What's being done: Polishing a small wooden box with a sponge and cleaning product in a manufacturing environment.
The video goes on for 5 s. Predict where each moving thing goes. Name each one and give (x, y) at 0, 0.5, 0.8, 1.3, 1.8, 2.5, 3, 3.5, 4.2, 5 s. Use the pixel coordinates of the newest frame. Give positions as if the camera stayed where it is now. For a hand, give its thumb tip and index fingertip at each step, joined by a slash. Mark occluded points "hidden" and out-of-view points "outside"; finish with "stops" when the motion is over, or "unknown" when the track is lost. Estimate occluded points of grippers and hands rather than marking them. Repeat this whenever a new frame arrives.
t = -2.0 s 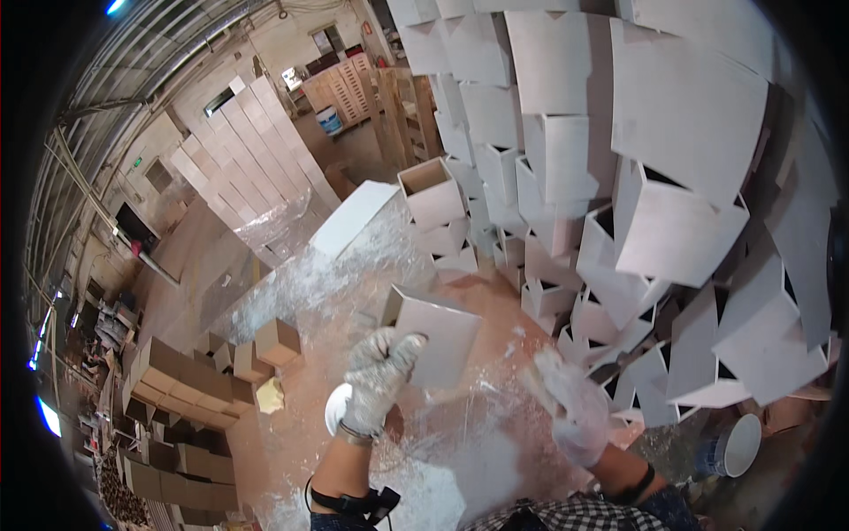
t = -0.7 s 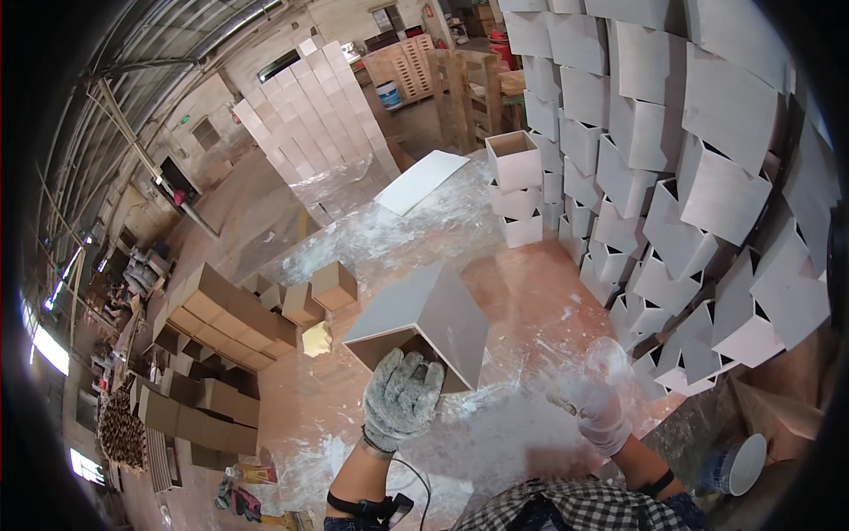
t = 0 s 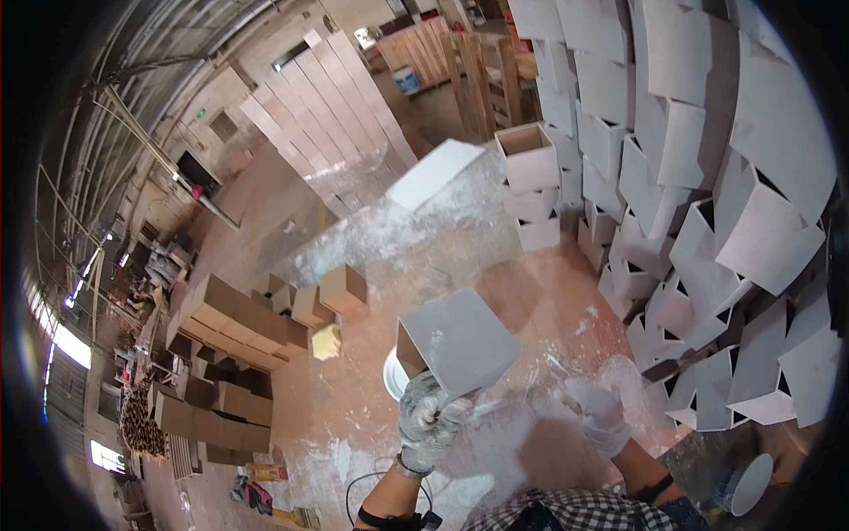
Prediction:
white-coated wooden box: (455, 345) (472, 474) (447, 485) (384, 480) (365, 483) (362, 480) (366, 487) (374, 487) (370, 487) (341, 441)
yellow sponge: (326, 342) (326, 342) (326, 342) (326, 342) (331, 338) (317, 464) (337, 465) (343, 459) (350, 443) (280, 410)
left hand: (471, 402)/(463, 394) (466, 495)/(465, 493) (449, 508)/(452, 504) (383, 505)/(385, 502) (357, 512)/(361, 503) (373, 511)/(375, 499) (387, 506)/(385, 493) (399, 509)/(395, 499) (385, 510)/(381, 491) (349, 477)/(345, 461)
right hand: (575, 404)/(564, 392) (567, 383)/(554, 368) (545, 421)/(532, 401) (382, 389)/(367, 379) (344, 342)/(338, 331) (340, 481)/(336, 463) (350, 475)/(345, 468) (341, 473)/(345, 466) (341, 453)/(341, 445) (438, 438)/(436, 435)

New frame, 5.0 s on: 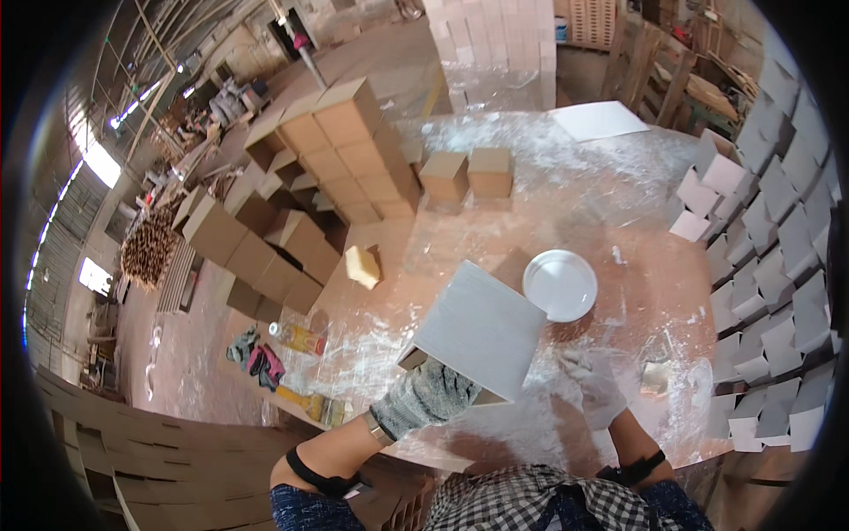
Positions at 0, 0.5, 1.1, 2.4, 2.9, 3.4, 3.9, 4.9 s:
white-coated wooden box: (475, 332) (609, 301) (653, 314) (393, 388) (425, 410) (409, 405) (399, 388) (415, 331)
yellow sponge: (362, 267) (362, 267) (362, 267) (362, 267) (346, 272) (357, 367) (393, 390) (415, 253)
left hand: (458, 381)/(474, 358) (586, 377)/(600, 354) (628, 385)/(643, 361) (419, 416)/(413, 401) (441, 440)/(430, 424) (431, 427)/(427, 414) (425, 421)/(421, 411) (431, 388)/(433, 372)
right hand: (559, 366)/(552, 361) (621, 393)/(615, 384) (694, 320)/(682, 308) (381, 293)/(376, 259) (351, 278)/(346, 263) (367, 361)/(358, 355) (403, 399)/(384, 390) (468, 327)/(467, 299)

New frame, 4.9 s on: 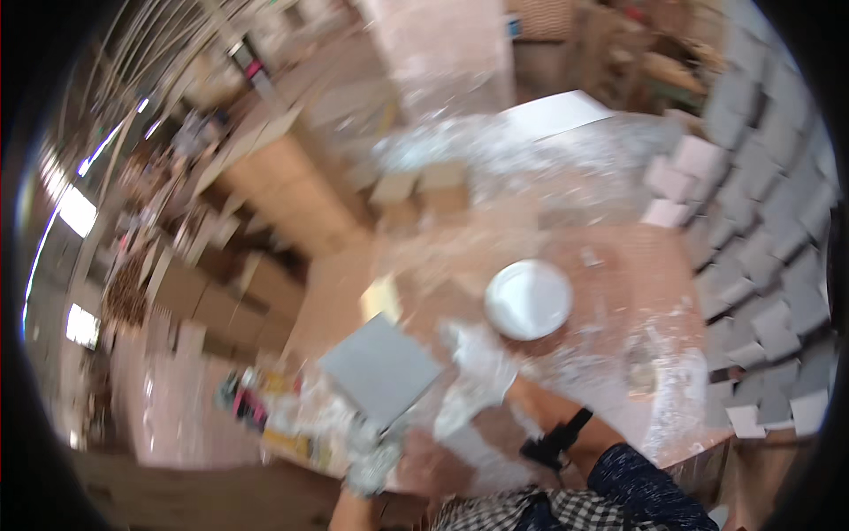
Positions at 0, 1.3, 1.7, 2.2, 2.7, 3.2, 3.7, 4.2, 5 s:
white-coated wooden box: (381, 369) (689, 109) (706, 118) stops
brown wooden box: (444, 189) (444, 189) (444, 189) (444, 189) (444, 189) (444, 189) (444, 189) (460, 192) (457, 372)
off-white applicator sponge: (641, 372) (641, 372) (641, 372) (641, 372) (641, 373) (630, 385) (631, 392) (588, 332) (520, 316)
left hand: (404, 425)/(404, 409) (685, 105)/(682, 103) (693, 114)/(699, 97) (474, 414)/(490, 403) (347, 386)/(350, 376) (392, 276)/(396, 263) (443, 206)/(416, 192) (452, 186)/(441, 171) (421, 373)/(427, 363)
right hand: (438, 354)/(433, 325) (649, 403)/(645, 391) (646, 402)/(644, 390) (632, 412)/(635, 397) (625, 370)/(658, 364) (630, 377)/(636, 387) (631, 408)/(647, 400) (597, 375)/(600, 359) (523, 350)/(526, 336)

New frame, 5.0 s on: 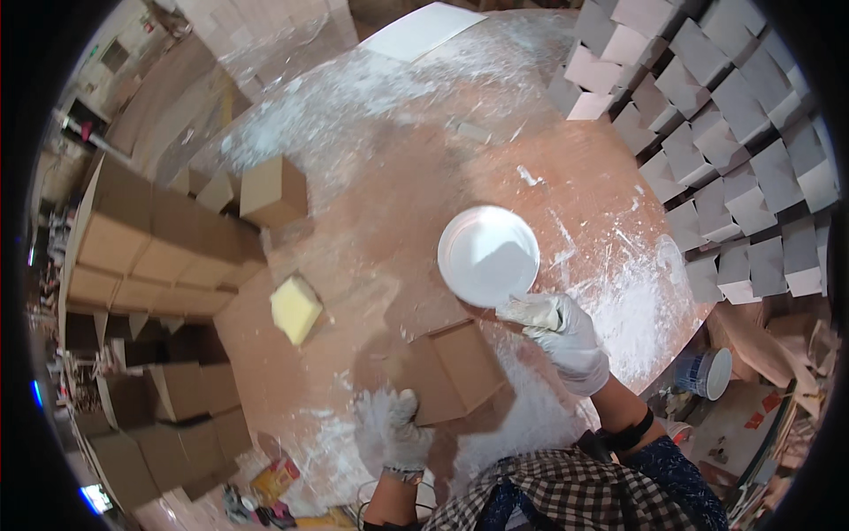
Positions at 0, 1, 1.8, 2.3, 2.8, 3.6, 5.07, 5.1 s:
brown wooden box: (444, 373) (465, 396) (456, 402) (463, 393) (471, 390) (472, 402) (488, 409) (487, 409)
off-white applicator sponge: (528, 312) (501, 359) (489, 387) (514, 398) (528, 424) (539, 426) (549, 403) (548, 403)
left hand: (409, 397)/(406, 380) (449, 411)/(451, 389) (444, 416)/(444, 394) (438, 413)/(435, 394) (433, 408)/(441, 398) (449, 432)/(439, 407) (454, 418)/(449, 393) (452, 418)/(449, 392)
right hand: (523, 330)/(520, 313) (498, 363)/(487, 362) (478, 375)/(471, 373) (508, 408)/(505, 408) (517, 428)/(521, 425) (522, 419)/(517, 421) (554, 410)/(554, 405) (554, 411)/(555, 405)

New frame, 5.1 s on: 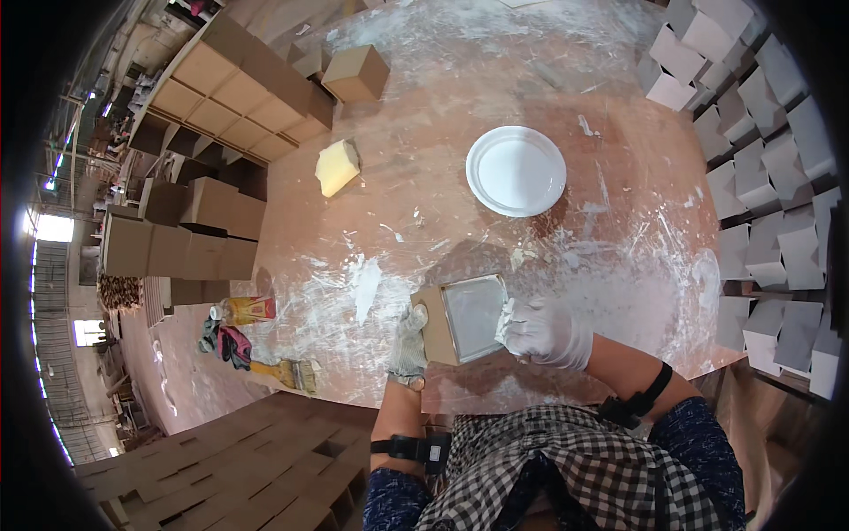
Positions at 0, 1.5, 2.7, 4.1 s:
brown wooden box: (459, 320) (470, 316) (458, 322) (471, 301)
off-white applicator sponge: (508, 325) (528, 289) (479, 279) (566, 297)
left hand: (420, 308)/(434, 290) (432, 306)/(440, 288) (443, 308)/(447, 292) (438, 292)/(443, 279)
right hand: (519, 354)/(522, 347) (528, 300)/(522, 294) (477, 281)/(469, 269) (558, 315)/(554, 289)

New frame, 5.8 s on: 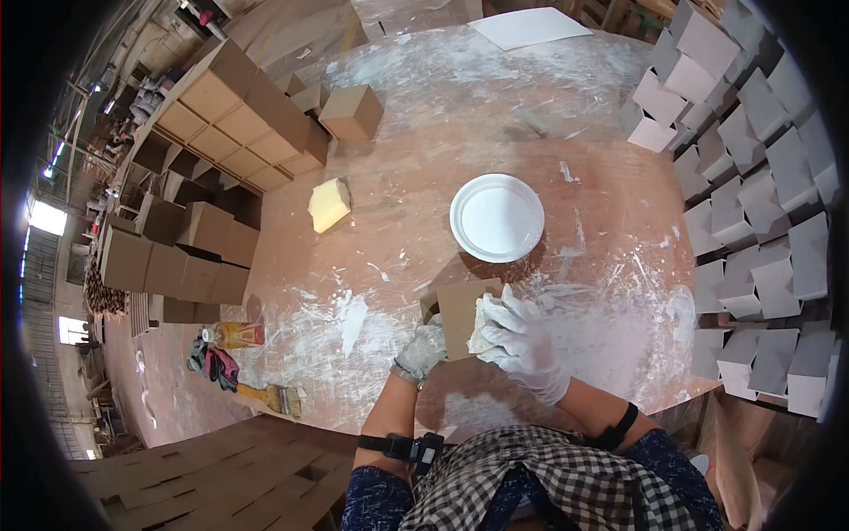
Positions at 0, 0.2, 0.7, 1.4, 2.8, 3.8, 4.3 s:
off-white applicator sponge: (484, 328) (481, 329) (470, 318) (485, 338) (501, 336) (464, 310) (457, 278)
left hand: (455, 338)/(462, 322) (453, 338)/(460, 323) (455, 337)/(463, 321) (461, 337)/(466, 324) (460, 343)/(463, 329) (481, 340)/(482, 323) (471, 313)/(478, 296)
right hand: (485, 352)/(482, 329) (487, 349)/(483, 329) (470, 328)/(470, 321) (490, 361)/(485, 327) (508, 343)/(497, 318) (474, 326)/(469, 297) (468, 295)/(459, 264)

